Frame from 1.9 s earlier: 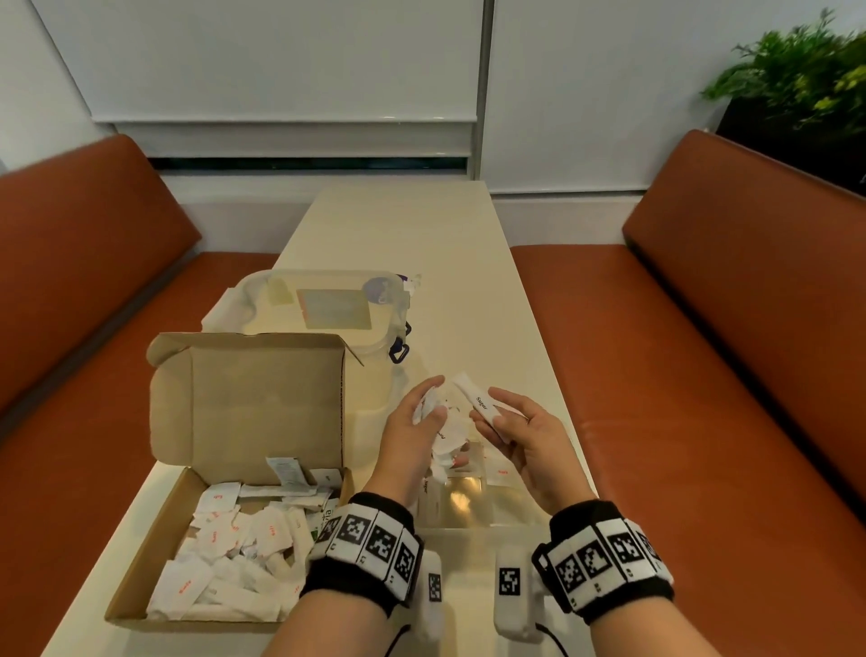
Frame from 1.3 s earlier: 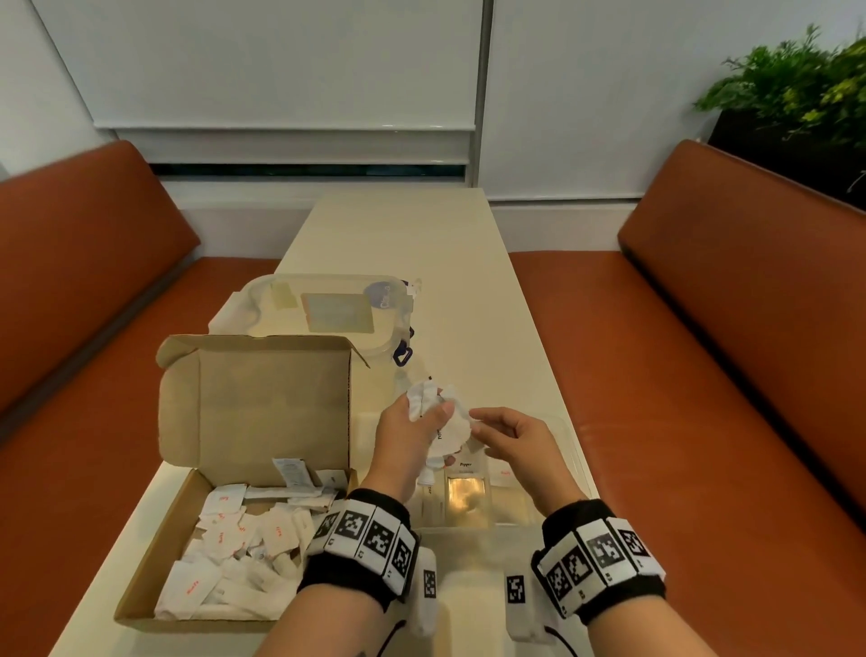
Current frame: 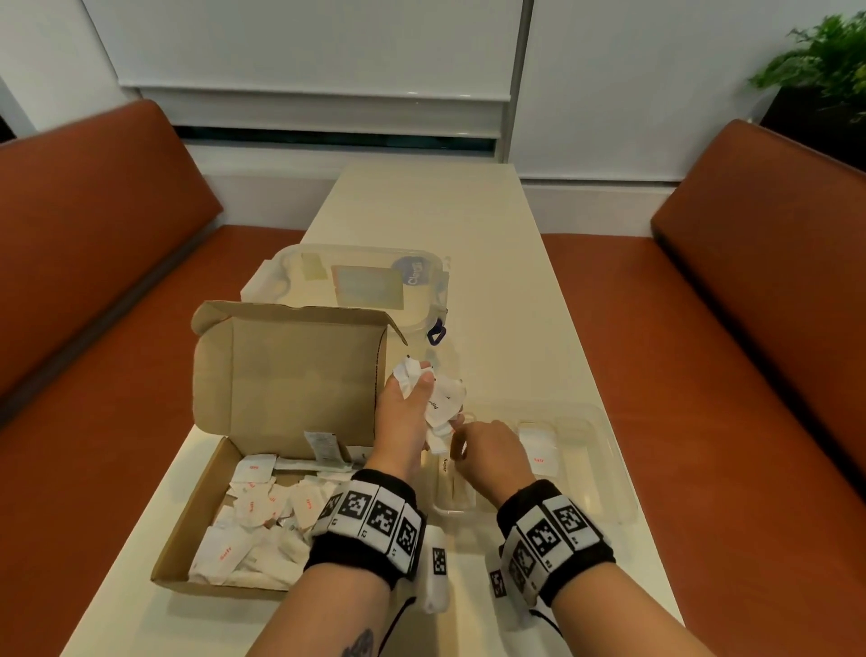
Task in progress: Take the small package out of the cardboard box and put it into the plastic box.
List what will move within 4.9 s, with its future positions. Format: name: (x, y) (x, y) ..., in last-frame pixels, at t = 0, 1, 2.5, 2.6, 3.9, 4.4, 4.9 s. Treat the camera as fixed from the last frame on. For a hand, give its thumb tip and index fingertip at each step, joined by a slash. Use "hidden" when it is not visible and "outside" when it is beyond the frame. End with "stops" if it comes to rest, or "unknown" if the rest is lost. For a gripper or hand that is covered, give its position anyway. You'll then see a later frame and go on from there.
bunch of small white packets: (434, 401) (438, 414) (476, 408) (479, 410) (452, 424) (434, 419) (437, 421)
small white packet with dark print: hidden hidden hidden hidden (486, 413) (490, 438) (490, 439)
left hand: (428, 375)/(432, 364) (441, 389)/(447, 384) (496, 414)/(490, 392) (499, 418)/(493, 395) (468, 411)/(460, 400) (443, 409)/(443, 401) (444, 409)/(446, 404)
right hand: (465, 446)/(451, 450) (462, 410)/(470, 411) (504, 404)/(503, 400) (499, 401)/(503, 377) (499, 414)/(494, 422) (498, 435)/(495, 436) (496, 437)/(498, 432)

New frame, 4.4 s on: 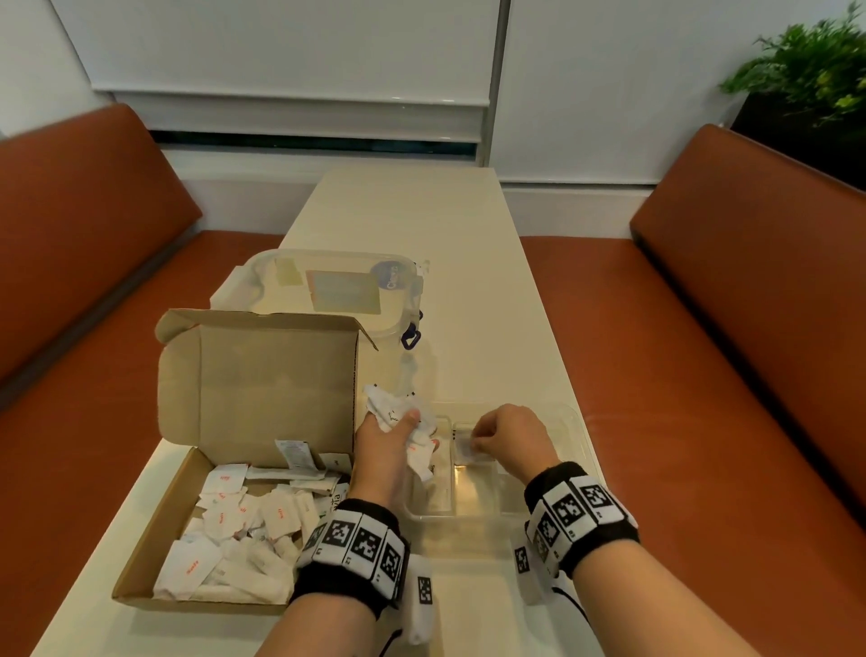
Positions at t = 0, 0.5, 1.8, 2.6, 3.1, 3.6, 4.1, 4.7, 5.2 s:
bunch of small white packets: (407, 424) (411, 426) (437, 427) (430, 422) (425, 422) (414, 423) (411, 431) (416, 429) (452, 457)
small white packet with dark print: (465, 442) (466, 442) hidden (472, 458) (472, 458) hidden hidden hidden hidden
small white packet with dark print: hidden hidden hidden (462, 420) (460, 426) (471, 448) (462, 443) (463, 447) (468, 452)
left hand: (416, 413)/(417, 406) (417, 414)/(419, 408) (443, 407)/(450, 405) (446, 407)/(437, 402) (446, 412)/(436, 399) (421, 406)/(416, 403) (419, 411)/(416, 409) (423, 409)/(421, 407) (459, 441)/(468, 413)
right hand: (473, 438)/(470, 439) (471, 440)/(473, 435) (449, 417)/(464, 416) (468, 416)/(472, 421) (455, 422)/(460, 423) (479, 438)/(479, 441) (478, 440)/(467, 434) (467, 438)/(461, 432) (431, 412)/(446, 411)

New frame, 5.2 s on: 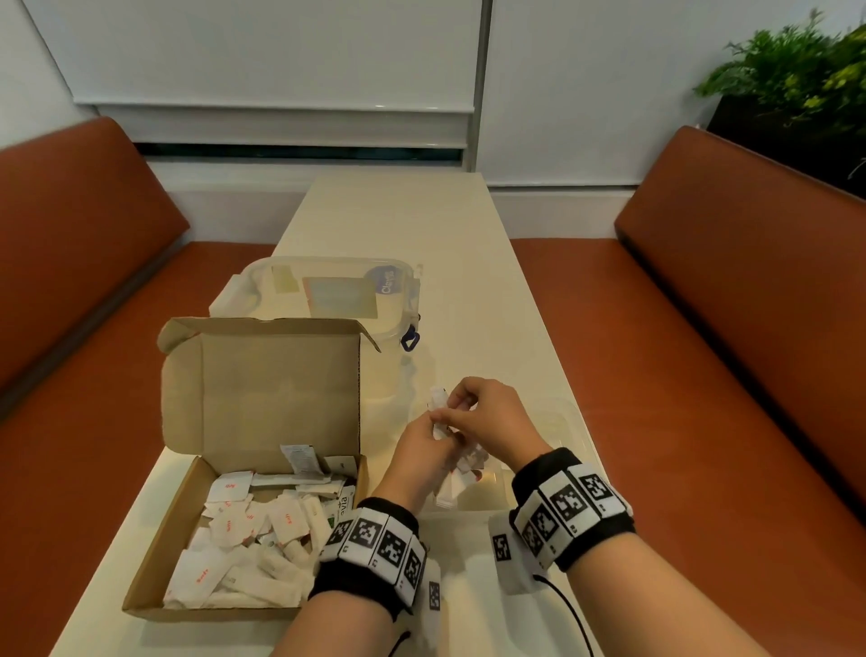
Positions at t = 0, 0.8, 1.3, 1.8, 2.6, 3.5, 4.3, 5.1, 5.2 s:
bunch of small white packets: (457, 454) (438, 427) (450, 413) (458, 415) (456, 423) (406, 396) (419, 404) (449, 404) (450, 403)
narrow white stick packet: (440, 409) (488, 396) (483, 404) (492, 415) (507, 418) (434, 467) hidden hidden hidden
left hand: (463, 438)/(471, 410) (451, 409)/(452, 401) (472, 398)/(466, 389) (479, 408)/(475, 398) (475, 413)/(472, 401) (419, 380)/(421, 371) (424, 386)/(424, 383) (435, 378)/(462, 393) (428, 373)/(464, 391)
right hand: (434, 411)/(449, 409) (502, 385)/(514, 368) (496, 408)/(497, 407) (489, 415)/(487, 404) (498, 409)/(496, 402) (433, 460)/(427, 457) (440, 415)/(440, 422) (459, 424)/(463, 426) (460, 425)/(463, 428)

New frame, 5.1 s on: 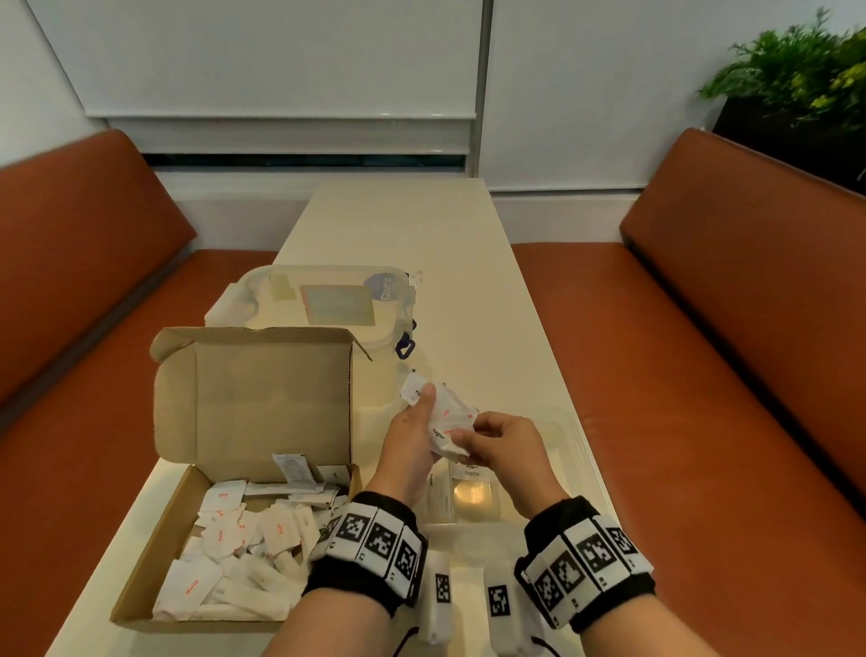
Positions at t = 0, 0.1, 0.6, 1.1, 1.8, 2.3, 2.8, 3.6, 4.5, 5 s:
bunch of small white packets: (441, 413) (442, 413) (435, 411) (431, 421) (453, 419) (445, 420) (431, 413) (412, 405) (448, 443) (454, 441)
narrow white stick packet: hidden hidden hidden hidden (489, 406) (467, 459) (456, 460) (425, 482) hidden hidden
small white packet with dark print: hidden hidden hidden hidden hidden hidden hidden hidden (433, 415) (478, 389)
left hand: (427, 387)/(455, 402) (420, 382)/(457, 400) (443, 408)/(449, 402) (432, 409)/(438, 400) (462, 415)/(477, 415) (451, 414)/(467, 406) (437, 406)/(450, 396) (409, 402)/(419, 390) (448, 430)/(460, 427) (450, 431)/(457, 416)
right hand: (451, 434)/(455, 436) (452, 435)/(456, 437) (452, 438)/(466, 415) (458, 463)/(466, 447) (483, 440)/(479, 438) (464, 447)/(461, 444) (450, 444)/(452, 431) (433, 465)/(434, 465) (441, 407)/(440, 394) (487, 390)/(481, 392)

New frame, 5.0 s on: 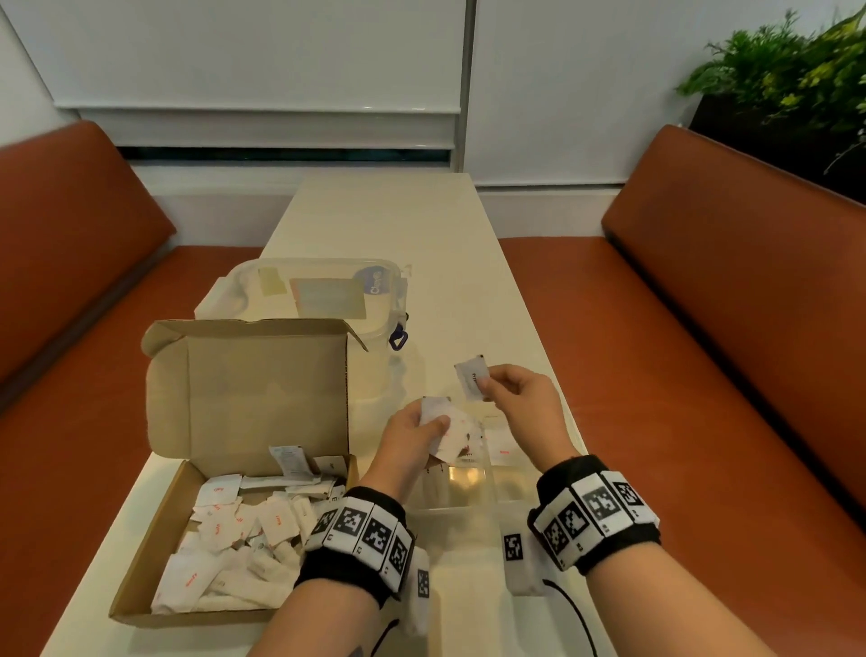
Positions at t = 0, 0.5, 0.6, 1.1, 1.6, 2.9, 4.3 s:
bunch of small white packets: (449, 428) (448, 418) (449, 420) (419, 411) (418, 418) (443, 412) (440, 424)
small white packet with dark print: (472, 377) (475, 402) (473, 406) (459, 445) (459, 441) (468, 450) (468, 450)
small white packet with red print: hidden hidden hidden hidden hidden (487, 408) (504, 448)
left hand: (445, 419)/(452, 404) (448, 411)/(458, 399) (449, 413)/(457, 400) (415, 401)/(424, 390) (413, 408)/(423, 397) (447, 416)/(434, 379) (436, 420)/(449, 410)
right hand: (481, 377)/(475, 379) (471, 391)/(466, 385) (469, 400)/(468, 398) (464, 435)/(464, 440) (474, 437)/(469, 439) (499, 413)/(498, 421) (506, 447)/(510, 450)

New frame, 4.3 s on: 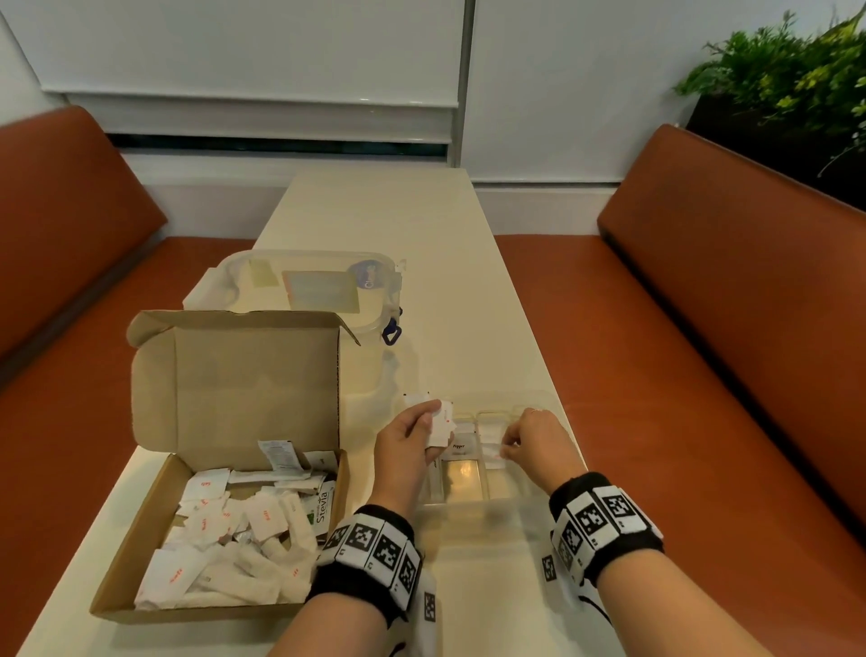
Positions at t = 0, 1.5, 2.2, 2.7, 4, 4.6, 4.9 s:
small white packet with red print: hidden (449, 433) (469, 403) (495, 418) (488, 429) (499, 447) (499, 447)
left hand: (428, 416)/(442, 406) (428, 413)/(449, 403) (453, 407)/(459, 408) (444, 410)/(454, 405) (438, 421)/(446, 388) (432, 410)/(442, 391) (436, 412)/(454, 402)
right hand: (499, 444)/(502, 446) (456, 426)/(461, 426) (475, 400)/(478, 402) (498, 409)/(497, 411) (489, 417)/(494, 420) (483, 411)/(487, 411) (494, 412)/(500, 403)

